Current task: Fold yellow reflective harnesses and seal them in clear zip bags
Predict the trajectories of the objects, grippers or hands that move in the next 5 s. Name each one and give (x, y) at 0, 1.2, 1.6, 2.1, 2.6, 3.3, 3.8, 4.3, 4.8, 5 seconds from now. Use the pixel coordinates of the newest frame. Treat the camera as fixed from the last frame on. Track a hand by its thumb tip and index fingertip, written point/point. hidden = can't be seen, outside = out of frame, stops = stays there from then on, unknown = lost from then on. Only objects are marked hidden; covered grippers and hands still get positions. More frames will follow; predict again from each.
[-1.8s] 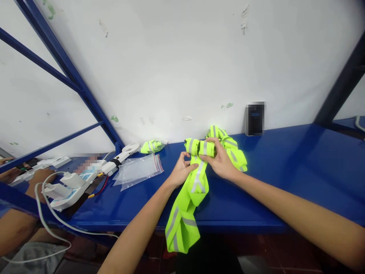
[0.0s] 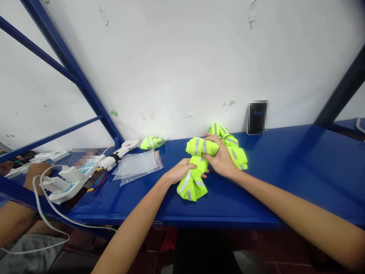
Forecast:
yellow reflective harness: (197, 164) (195, 157) (196, 156) (193, 159) (189, 163) (196, 158) (197, 161) (202, 152) (205, 153) (203, 156)
clear zip bag: (140, 166) (140, 166) (140, 166) (140, 166) (140, 166) (140, 166) (154, 163) (173, 159) stops
left hand: (199, 168)/(205, 165) (188, 152)/(198, 152) (197, 160)/(196, 156) (191, 160)/(189, 147) (185, 154)/(178, 146) (170, 160)/(168, 144) unknown
right hand: (207, 154)/(203, 140) (198, 157)/(202, 139) (201, 159)/(200, 140) (206, 162)/(190, 151) (199, 169)/(186, 167) (197, 156)/(197, 147) (197, 153)/(199, 150) (205, 142)/(207, 144) (205, 144)/(207, 143) (202, 147)/(205, 145)

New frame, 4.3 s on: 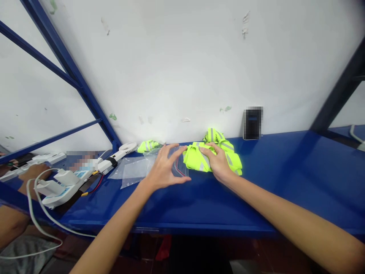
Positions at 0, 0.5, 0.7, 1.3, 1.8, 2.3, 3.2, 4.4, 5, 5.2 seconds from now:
yellow reflective harness: (197, 158) (200, 158) (198, 162) (195, 165) (197, 164) (197, 167) (197, 169) (184, 161) (183, 194) (181, 201)
clear zip bag: (165, 166) (170, 162) (169, 165) (168, 167) (172, 167) (178, 167) (189, 165) (186, 170) (188, 193) (183, 200)
left hand: (189, 179)/(186, 147) (200, 176)/(195, 143) (199, 179)/(195, 146) (199, 183)/(191, 146) (198, 179)/(192, 148) (200, 179)/(195, 151) (201, 177)/(200, 156) (206, 184)/(211, 168) (171, 148)/(179, 150) (188, 165)/(187, 173)
right hand: (200, 148)/(203, 150) (199, 150)/(203, 148) (197, 153)/(201, 151) (195, 157)/(198, 155) (196, 156)/(199, 154) (193, 160)/(196, 157) (197, 162)/(195, 154) (196, 173)/(193, 176) (195, 185)/(195, 183) (193, 172)/(191, 163)

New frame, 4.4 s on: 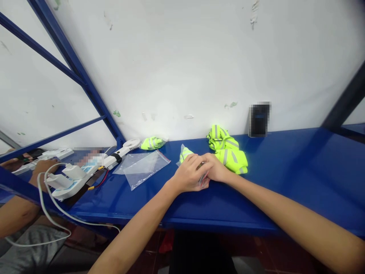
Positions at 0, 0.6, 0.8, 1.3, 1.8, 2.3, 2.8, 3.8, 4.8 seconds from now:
yellow reflective harness: (187, 158) (186, 190) (184, 197) (181, 188) (180, 188) (180, 188) stops
clear zip bag: (190, 166) (192, 189) (187, 196) (183, 187) (181, 190) (182, 190) stops
left hand: (209, 181)/(215, 165) (174, 144)/(182, 146) (191, 161)/(190, 169) (191, 163)/(188, 162) (184, 163)/(186, 162) (189, 162)/(188, 148) (190, 162)/(191, 153) (190, 165)/(192, 166) (192, 168)/(193, 167)
right hand: (200, 169)/(196, 172) (198, 181)/(198, 180) (196, 168)/(195, 159) (197, 160)/(194, 162) (194, 168)/(195, 169) (193, 166)/(195, 167) (193, 166)/(195, 172) (193, 168)/(194, 170) (193, 169)/(195, 172)

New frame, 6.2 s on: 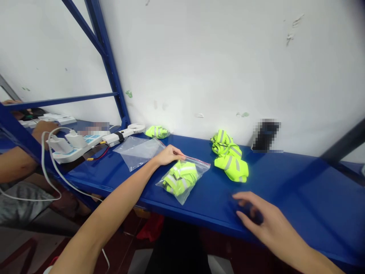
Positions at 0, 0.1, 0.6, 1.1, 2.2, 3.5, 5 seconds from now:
yellow reflective harness: (181, 178) (181, 178) (174, 170) (179, 136) (184, 133) stops
clear zip bag: (184, 177) (183, 178) (178, 169) (184, 139) (187, 133) stops
yellow reflective harness: (233, 167) (233, 167) (233, 167) (233, 167) (199, 164) (190, 176) (198, 191)
left hand: (186, 158)/(185, 158) (187, 159)/(187, 159) (183, 145)/(185, 138) (173, 147)/(173, 143) (187, 168)/(198, 157) (190, 146)/(190, 144) (189, 150)/(190, 146)
right hand: (239, 210)/(232, 202) (224, 202)/(209, 189) (193, 177)/(181, 169) (184, 141)/(182, 136) (209, 168)/(198, 158) (208, 158)/(209, 142) (214, 149)/(209, 161)

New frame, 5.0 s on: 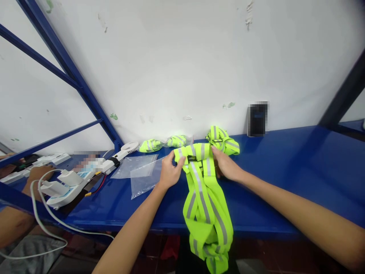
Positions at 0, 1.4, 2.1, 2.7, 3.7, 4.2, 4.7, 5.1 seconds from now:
yellow reflective harness: (204, 199) (213, 202) (208, 200) (210, 204) (213, 202) (214, 206) (213, 205) (211, 205)
left hand: (184, 158)/(184, 153) (188, 161)/(194, 154) (191, 161)/(193, 158) (198, 168)/(197, 161) (202, 152)/(201, 152) (207, 159)/(203, 153) (203, 155)/(201, 152) (203, 159)/(200, 153)
right hand: (209, 150)/(208, 163) (206, 154)/(206, 155) (199, 163)/(198, 159) (201, 161)/(200, 156) (206, 151)/(207, 145) (208, 154)/(209, 150) (205, 155)/(207, 153) (204, 156)/(205, 156)

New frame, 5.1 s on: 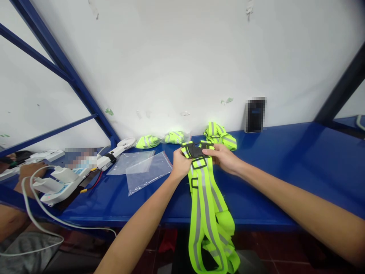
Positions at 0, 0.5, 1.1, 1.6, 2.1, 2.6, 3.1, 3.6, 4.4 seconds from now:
yellow reflective harness: (208, 199) (205, 196) (203, 193) (203, 194) (202, 197) (205, 195) (211, 191) (210, 194) (208, 195)
left hand: (200, 155)/(197, 149) (192, 145)/(198, 146) (207, 162)/(206, 154) (209, 169)/(206, 164) (207, 166)/(206, 159) (206, 163)/(204, 155) (205, 157)/(207, 162) (206, 156)/(207, 158) (209, 161)/(208, 161)
right hand: (201, 151)/(202, 152) (204, 148)/(199, 146) (212, 140)/(207, 133) (210, 142)/(206, 131) (215, 152)/(203, 150) (205, 155)/(201, 142) (212, 140)/(212, 130) (208, 144)/(208, 133) (208, 144)/(207, 134)

